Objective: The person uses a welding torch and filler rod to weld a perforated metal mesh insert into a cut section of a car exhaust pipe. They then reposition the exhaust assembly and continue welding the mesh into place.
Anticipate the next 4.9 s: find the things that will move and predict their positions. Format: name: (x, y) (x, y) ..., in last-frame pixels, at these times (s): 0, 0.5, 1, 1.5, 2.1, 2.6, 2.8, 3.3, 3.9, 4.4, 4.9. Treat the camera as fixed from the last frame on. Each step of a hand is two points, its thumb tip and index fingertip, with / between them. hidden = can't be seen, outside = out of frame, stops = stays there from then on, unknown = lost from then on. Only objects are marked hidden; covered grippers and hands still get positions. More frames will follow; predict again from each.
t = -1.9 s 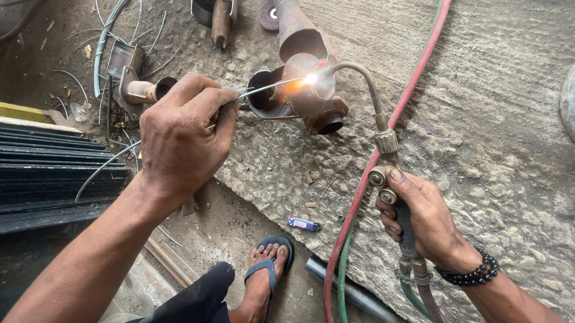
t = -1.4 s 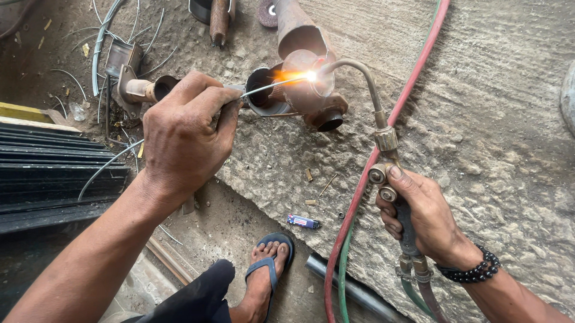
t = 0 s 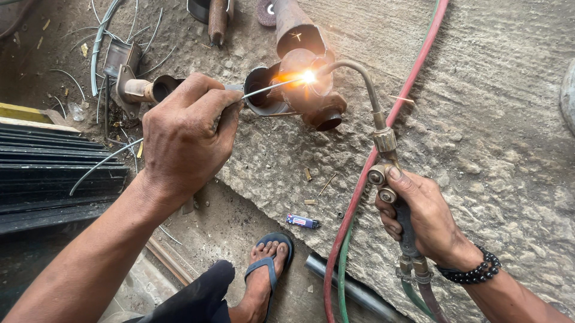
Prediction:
gas welding torch: (388, 160) (389, 161) (387, 161) (389, 161) (388, 162) (387, 163) (388, 164) (387, 164) (429, 153) (414, 151) (401, 152)
thin metal filler rod: (218, 106) (217, 108) (219, 108) (222, 108) (223, 109) (223, 109) (224, 109) (225, 110) (290, 180) (256, 127) (258, 112)
left hand: (234, 99)/(240, 95) (235, 98)/(242, 95) (239, 99)/(245, 93) (241, 101)/(246, 96) (242, 100)/(248, 95) (243, 102)/(249, 98) (244, 102)/(249, 99) (243, 101)/(245, 97) (296, 176)/(307, 180) (280, 112)/(286, 111) (286, 100)/(288, 97)
right hand: (390, 171)/(388, 194) (392, 173)/(390, 196) (390, 172)/(391, 196) (392, 173)/(392, 196) (391, 175)/(388, 196) (391, 175)/(388, 197) (391, 175)/(385, 194) (390, 175)/(381, 194) (439, 155)/(414, 179) (419, 153)/(406, 186) (405, 162)/(386, 172)

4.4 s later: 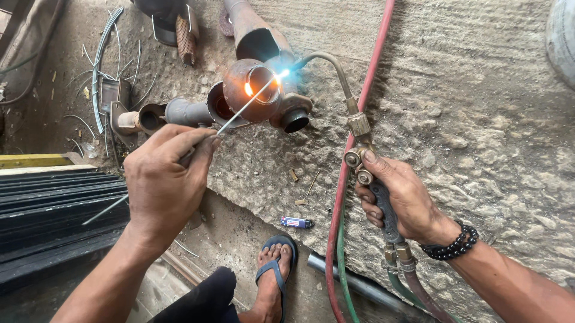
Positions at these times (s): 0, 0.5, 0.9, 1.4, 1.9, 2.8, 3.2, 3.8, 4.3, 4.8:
thin metal filler rod: (189, 156) (187, 142) (186, 141) (186, 141) (188, 139) stops
left hand: (212, 136)/(218, 134) (213, 124)/(215, 120) (216, 122)/(217, 121) (217, 121)/(219, 121) (217, 122)/(220, 123) (218, 122)/(221, 121) (219, 121)/(220, 121) (217, 121)/(220, 119) (221, 121)/(224, 120) (223, 120)/(225, 120)
right hand: (367, 148)/(363, 182) (359, 157)/(347, 169) (358, 155)/(346, 168) (359, 156)/(349, 171) (360, 156)/(349, 173) stops

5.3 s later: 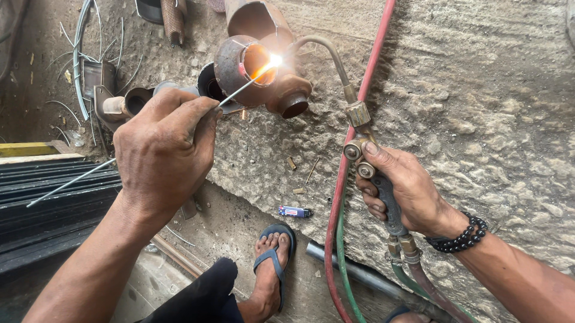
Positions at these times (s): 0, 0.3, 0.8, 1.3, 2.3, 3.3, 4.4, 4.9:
right hand: (368, 147)/(350, 160) (367, 147)/(351, 162) (367, 148)/(358, 168) (367, 147)/(360, 171) (369, 149)/(368, 172) (369, 151)/(371, 176) (369, 153)/(369, 177) (371, 153)/(371, 181)

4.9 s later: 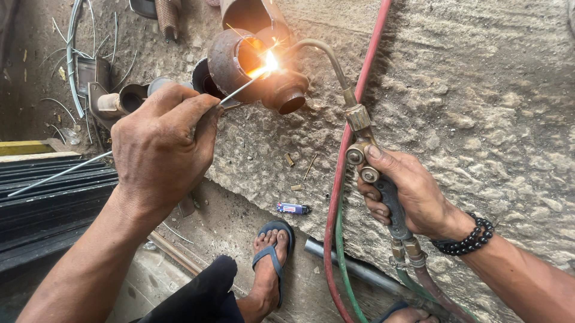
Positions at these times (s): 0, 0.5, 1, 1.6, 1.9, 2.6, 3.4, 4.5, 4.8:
gas welding torch: (363, 139) (455, 139) (452, 178) (354, 173) (346, 167) (349, 162) stops
thin metal filler rod: (178, 124) (106, 151) (131, 208) (193, 209) (205, 197) (223, 184) (221, 179) stops
left hand: (213, 103)/(215, 103) (114, 141)/(110, 136) (133, 216)/(135, 203) (190, 213)/(203, 196) (203, 198)/(210, 187) (223, 183)/(226, 172) (220, 182)/(224, 172) stops
right hand: (370, 149)/(371, 177) (477, 157)/(440, 184) (477, 205)/(436, 220) (364, 187)/(353, 204) (349, 176)/(343, 196) (351, 171)/(349, 194) stops

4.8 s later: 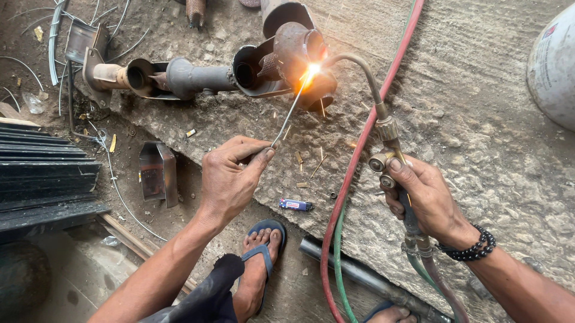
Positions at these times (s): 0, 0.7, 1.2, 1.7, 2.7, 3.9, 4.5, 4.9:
gas welding torch: (391, 151) (392, 152) (392, 152) (393, 152) (395, 152) (394, 151) (394, 151) (458, 137)
thin metal filler rod: (270, 148) (274, 147) (275, 147) (277, 146) (279, 145) (282, 148) (281, 150) (273, 166)
left hand: (270, 149)/(276, 142) (274, 149)/(278, 141) (273, 147)/(279, 141) (274, 148)/(280, 142) (277, 145)/(283, 141) (280, 148)/(285, 143) (280, 150)/(285, 146) (273, 170)/(275, 165)
right hand: (391, 158)/(383, 181) (395, 159)/(385, 180) (396, 158)/(387, 180) (395, 157)/(386, 179) (398, 160)/(391, 183) (397, 157)/(390, 180) (397, 157)/(390, 180) (462, 145)/(437, 150)

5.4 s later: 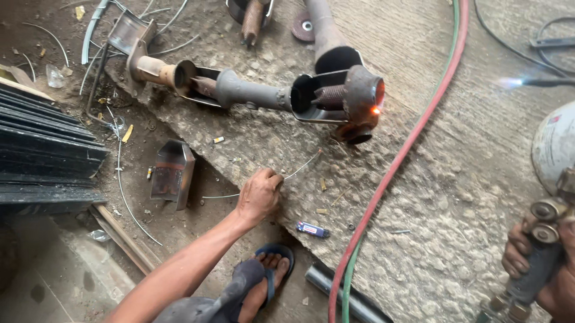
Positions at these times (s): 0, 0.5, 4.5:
gas welding torch: (557, 205) (533, 117) (502, 238)
thin metal filler rod: (270, 185) (261, 176) (248, 180)
cut-open exhaust pipe assembly with mesh inserts: (262, 96) (262, 96) (348, 33)
left hand: (279, 180)/(279, 181) (276, 173)/(277, 174) outside
right hand: (568, 222)/(527, 232) (536, 239)/(532, 224) (535, 269)/(549, 231)

